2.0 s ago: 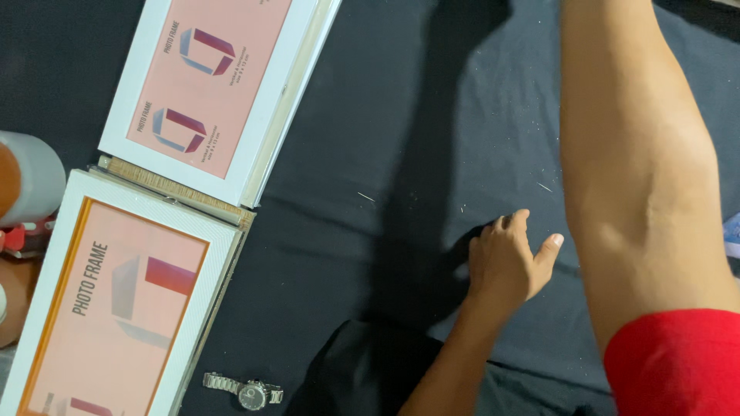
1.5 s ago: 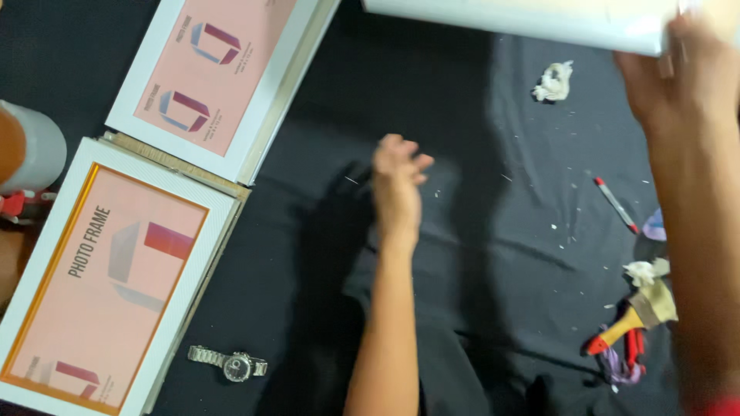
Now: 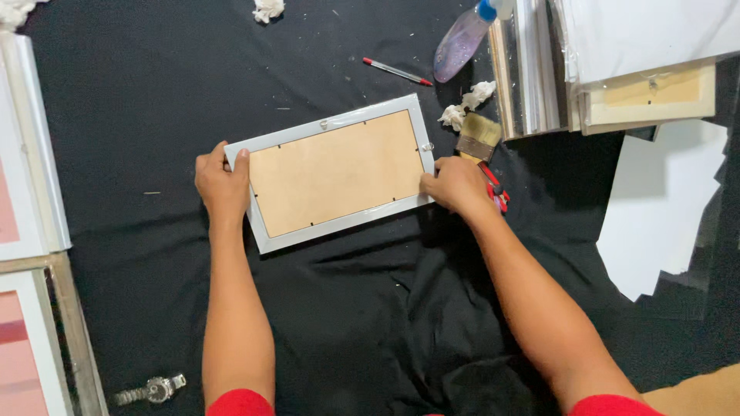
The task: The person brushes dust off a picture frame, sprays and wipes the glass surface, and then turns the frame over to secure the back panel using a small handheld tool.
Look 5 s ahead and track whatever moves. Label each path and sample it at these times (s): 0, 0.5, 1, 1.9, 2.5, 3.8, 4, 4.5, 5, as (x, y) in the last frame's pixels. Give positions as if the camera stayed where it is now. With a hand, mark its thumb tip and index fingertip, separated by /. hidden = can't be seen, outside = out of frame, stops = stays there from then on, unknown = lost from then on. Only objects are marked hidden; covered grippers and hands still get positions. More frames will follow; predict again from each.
picture frame with gold front and wooden back: (333, 172) (335, 174) (336, 175) (311, 190) (329, 176) (319, 169) (324, 161) (324, 132) (335, 156)
paintbrush with red-tipped wooden handle: (476, 143) (474, 131) (288, 242) (280, 186) (264, 157) (478, 188) (482, 191) (480, 186) (460, 193)
left hand: (244, 154)/(224, 145) (258, 186)/(185, 162) (267, 195)/(186, 160) (200, 183)/(207, 198) (229, 153)/(224, 156) (184, 155)/(196, 155) (115, 182)/(201, 150) (200, 151)/(207, 190) (255, 178)/(252, 196)
right hand: (426, 176)/(439, 171) (471, 160)/(465, 149) (292, 233)/(290, 232) (296, 184)/(294, 174) (280, 155)/(275, 144) (430, 145)/(426, 116) (453, 115)/(430, 118) (440, 122)/(444, 126) (423, 135)/(430, 157)

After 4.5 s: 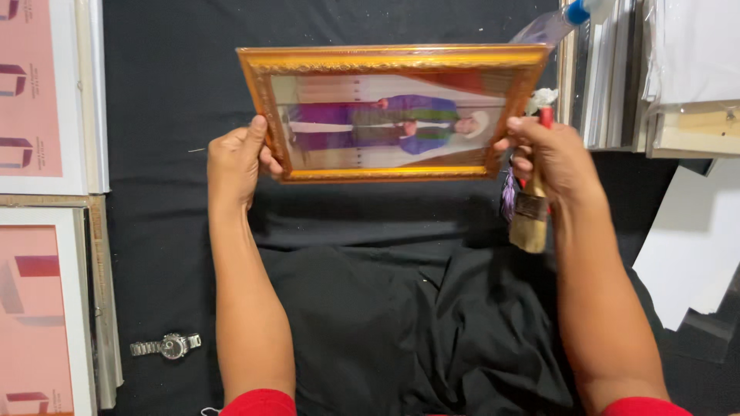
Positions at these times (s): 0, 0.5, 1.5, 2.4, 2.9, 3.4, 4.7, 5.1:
picture frame with gold front and wooden back: (390, 116) (387, 143) (384, 147) (383, 146) (385, 153) (384, 146) (385, 155) (387, 156)
paintbrush with red-tipped wooden handle: (534, 196) (511, 199) (499, 202) (525, 200) (539, 252) (507, 229) (524, 211) (532, 213)
left hand: (262, 116)/(261, 157) (305, 153)/(296, 171) (302, 153)/(284, 172) (305, 147)/(281, 154) (235, 145)/(271, 129) (274, 142)/(275, 149) (301, 154)/(286, 172) (302, 154)/(287, 171)
right hand: (510, 124)/(511, 130) (477, 136)/(481, 159) (477, 148)/(475, 164) (518, 117)/(520, 133) (527, 150)/(504, 122) (484, 135)/(491, 156) (481, 148)/(501, 143) (482, 147)/(506, 142)

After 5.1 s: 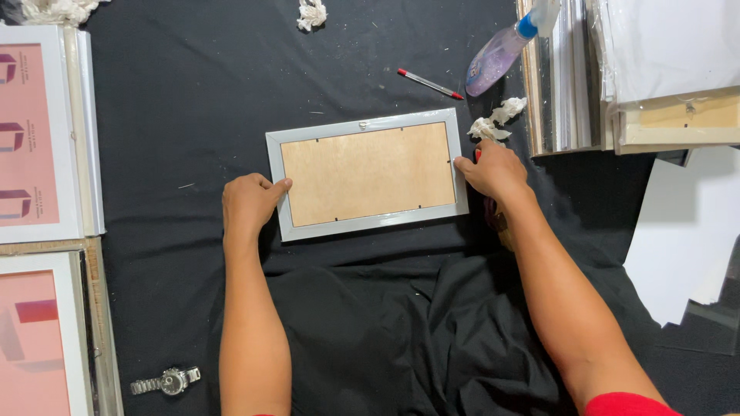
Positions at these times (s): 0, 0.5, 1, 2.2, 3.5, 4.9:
paintbrush with red-tipped wooden handle: (498, 217) (512, 218) (477, 185) stops
red utility cutter with purple cord: hidden hidden hidden (528, 173) (475, 154) (462, 163)
left hand: (286, 180)/(273, 197) (280, 175)/(269, 187) (282, 175)/(268, 184) (285, 177)/(268, 179) (288, 173)/(267, 170) (287, 174)/(275, 183)
right hand: (458, 158)/(481, 151) (474, 149)/(500, 147) (464, 152)/(490, 138) (532, 153)/(527, 150) (461, 166)/(487, 163) (467, 166)/(473, 165)

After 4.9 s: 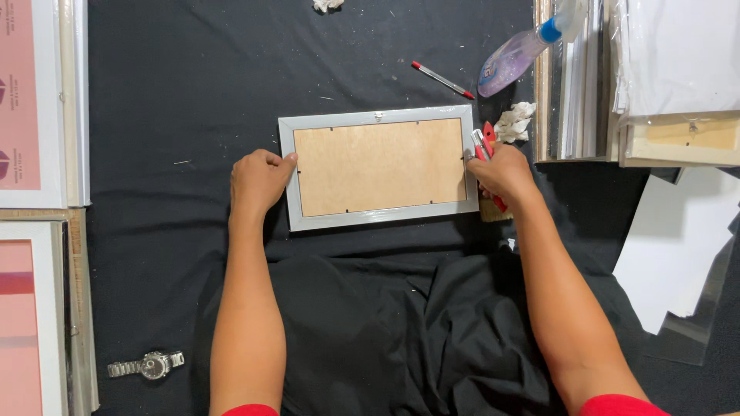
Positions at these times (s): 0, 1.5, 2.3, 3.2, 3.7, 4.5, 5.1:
red utility cutter with purple cord: (484, 159) (345, 170) (341, 168) (348, 139) (349, 131) (351, 128) (471, 175)
left hand: (293, 158)/(278, 166) (329, 148)/(316, 116) (329, 147)/(317, 116) (330, 149)/(318, 118) (330, 150)/(318, 117) (323, 146)/(297, 107) (324, 205)/(272, 157)
right hand: (475, 165)/(480, 165) (340, 158)/(344, 142) (338, 154)/(342, 143) (350, 147)/(341, 118) (342, 138)/(345, 119) (345, 140)/(352, 112) (465, 160)/(461, 166)

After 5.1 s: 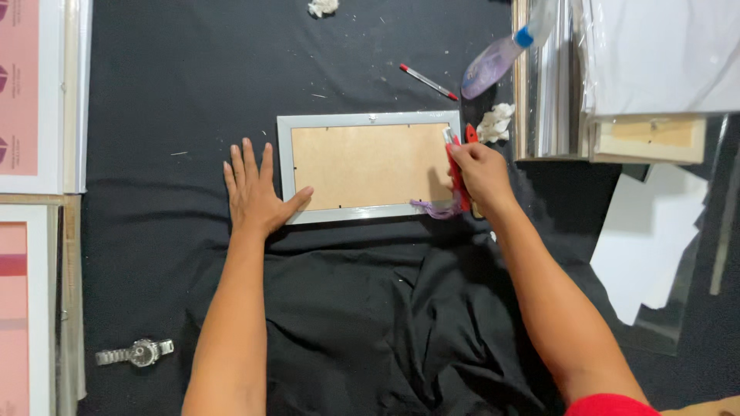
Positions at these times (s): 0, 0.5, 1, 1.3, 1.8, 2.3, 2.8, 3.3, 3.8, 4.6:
red utility cutter with purple cord: (456, 164) (423, 155) (411, 160) (418, 152) (443, 121) (422, 118) (425, 116) (429, 113) (427, 115) (414, 138)
left hand: (315, 191)/(267, 146) (318, 186)/(277, 141) (317, 186)/(277, 143) (318, 186)/(278, 142) (318, 187)/(278, 142) (316, 189)/(275, 142) (314, 188)/(274, 144) (312, 183)/(271, 138) (283, 147)/(244, 120) (281, 140)/(272, 146)
right hand: (449, 150)/(446, 157) (417, 141)/(416, 154) (410, 143)/(411, 151) (415, 133)/(412, 143) (423, 130)/(430, 122) (416, 125)/(420, 109) (424, 123)/(425, 113) (424, 120)/(430, 112) (416, 123)/(422, 104) (412, 155)/(422, 139)

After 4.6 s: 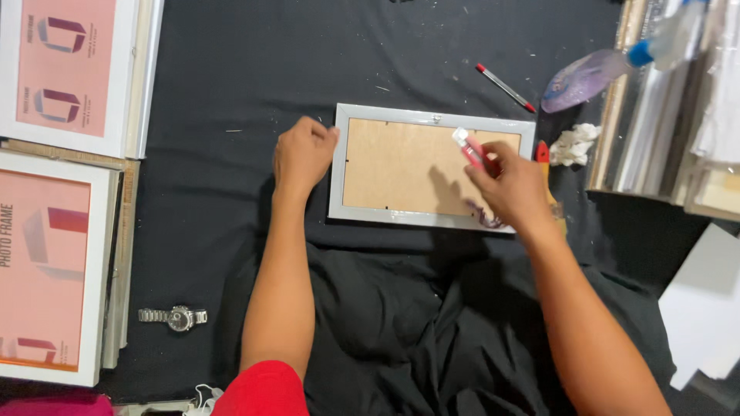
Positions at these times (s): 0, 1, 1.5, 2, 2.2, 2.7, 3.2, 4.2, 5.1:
red utility cutter with purple cord: (474, 154) (378, 169) (370, 165) (438, 186) (491, 204) (470, 189) (429, 200) (396, 203) (512, 206)
left hand: (334, 137)/(323, 141) (352, 179)/(332, 162) (349, 180)/(330, 158) (350, 165)/(330, 164) (347, 163)/(335, 164) (344, 164)/(331, 167) (380, 231)/(377, 205) (383, 230)/(382, 203) (394, 229)/(392, 198)
right hand: (469, 172)/(483, 155) (388, 182)/(380, 161) (375, 178)/(370, 159) (423, 196)/(441, 187) (489, 220)/(498, 210) (473, 195)/(474, 186) (421, 204)/(433, 196) (402, 203)/(404, 197) (498, 212)/(515, 207)

